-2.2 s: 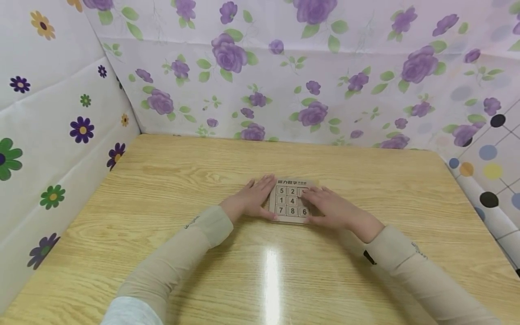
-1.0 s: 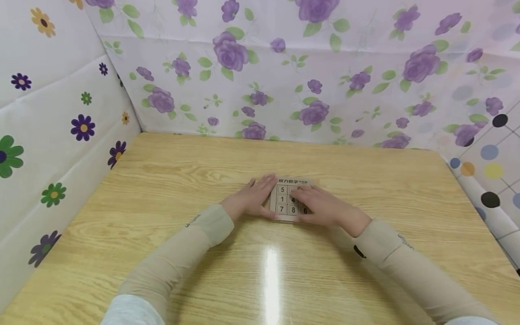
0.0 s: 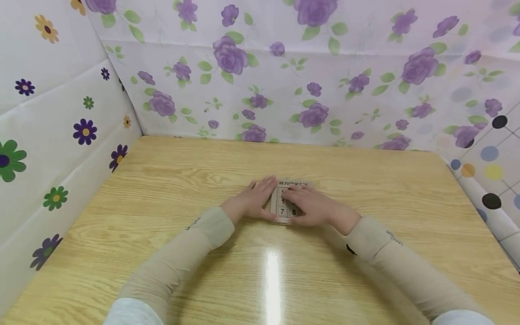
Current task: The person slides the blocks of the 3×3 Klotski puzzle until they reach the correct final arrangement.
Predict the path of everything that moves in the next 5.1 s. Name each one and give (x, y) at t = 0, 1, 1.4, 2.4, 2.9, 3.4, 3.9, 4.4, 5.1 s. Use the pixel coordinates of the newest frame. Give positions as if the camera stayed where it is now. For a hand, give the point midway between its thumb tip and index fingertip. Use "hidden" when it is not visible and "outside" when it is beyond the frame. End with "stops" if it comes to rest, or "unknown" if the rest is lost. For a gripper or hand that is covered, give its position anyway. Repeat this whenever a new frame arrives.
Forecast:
wooden number 4 tile: hidden hidden hidden (294, 202) (285, 202) stops
wooden number 5 tile: (284, 192) (294, 192) stops
right hand: (281, 205) (283, 216) (280, 213) (294, 216) (285, 217) (289, 214) (304, 213) (298, 208) (291, 207)

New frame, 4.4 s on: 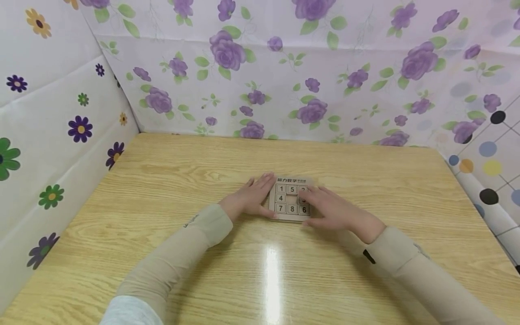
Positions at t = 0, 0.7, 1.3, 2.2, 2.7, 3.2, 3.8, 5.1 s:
wooden number 2 tile: (303, 190) (303, 190) (303, 190) (293, 190) stops

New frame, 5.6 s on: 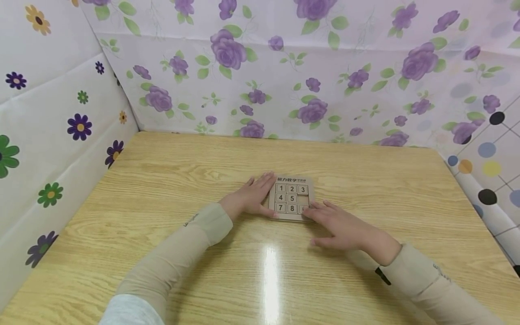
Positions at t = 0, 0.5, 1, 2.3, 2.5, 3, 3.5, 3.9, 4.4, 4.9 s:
wooden number 5 tile: (292, 199) (294, 198) (301, 199) hidden hidden (303, 199) (303, 199) (303, 199) (303, 202) (304, 210)
wooden number 6 tile: (304, 209) (304, 209) (304, 209) hidden hidden (303, 210) (293, 209) stops

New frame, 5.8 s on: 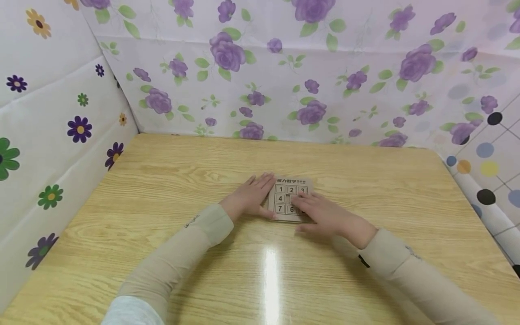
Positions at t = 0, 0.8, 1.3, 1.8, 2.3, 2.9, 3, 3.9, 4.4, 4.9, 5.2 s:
wooden number 6 tile: (292, 209) (292, 210) (292, 201) (292, 199) (292, 199) (292, 199) (292, 199) (292, 199) (292, 199) (303, 200) (303, 200)
wooden number 8 tile: (295, 200) (303, 200) (303, 200) (303, 200) (303, 200) (303, 200) (303, 201) (303, 210) stops
right hand: (289, 211) (289, 226) (287, 216) (296, 220) (290, 225) (297, 215) (298, 215) (300, 223) (290, 213) (298, 213) (297, 212)

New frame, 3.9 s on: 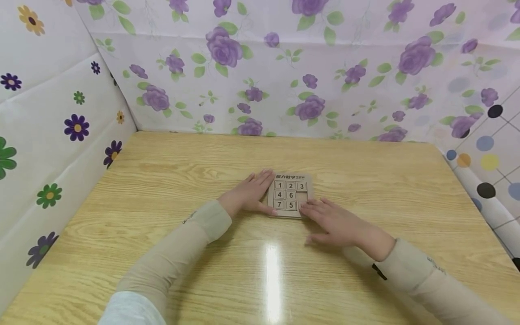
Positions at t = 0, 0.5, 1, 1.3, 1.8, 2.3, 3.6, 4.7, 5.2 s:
wooden number 4 tile: (279, 195) (279, 195) (279, 195) (279, 195) (280, 195) (291, 196) hidden (291, 196) (291, 196)
wooden number 5 tile: (291, 205) (291, 205) (291, 205) (291, 205) (291, 205) (291, 205) hidden (290, 206) (280, 205)
wooden number 6 tile: (291, 195) (291, 196) (301, 196) stops
right hand: (299, 220) (289, 209) (297, 209) (296, 208) (278, 208) (288, 209) (278, 212) (287, 219) (278, 219)

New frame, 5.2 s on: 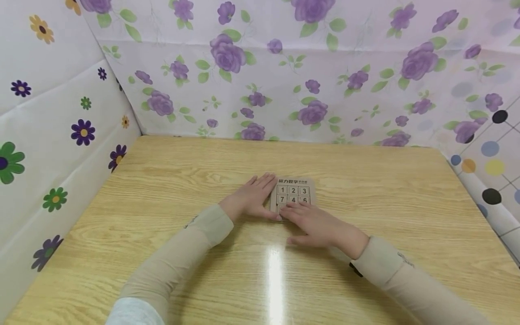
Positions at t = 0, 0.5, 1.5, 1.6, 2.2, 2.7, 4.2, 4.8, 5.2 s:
wooden number 7 tile: (282, 200) (282, 200) (282, 200) (282, 200) (282, 200) (282, 200) (283, 200) (293, 200) (294, 199)
right hand: (281, 223) (294, 223) unknown

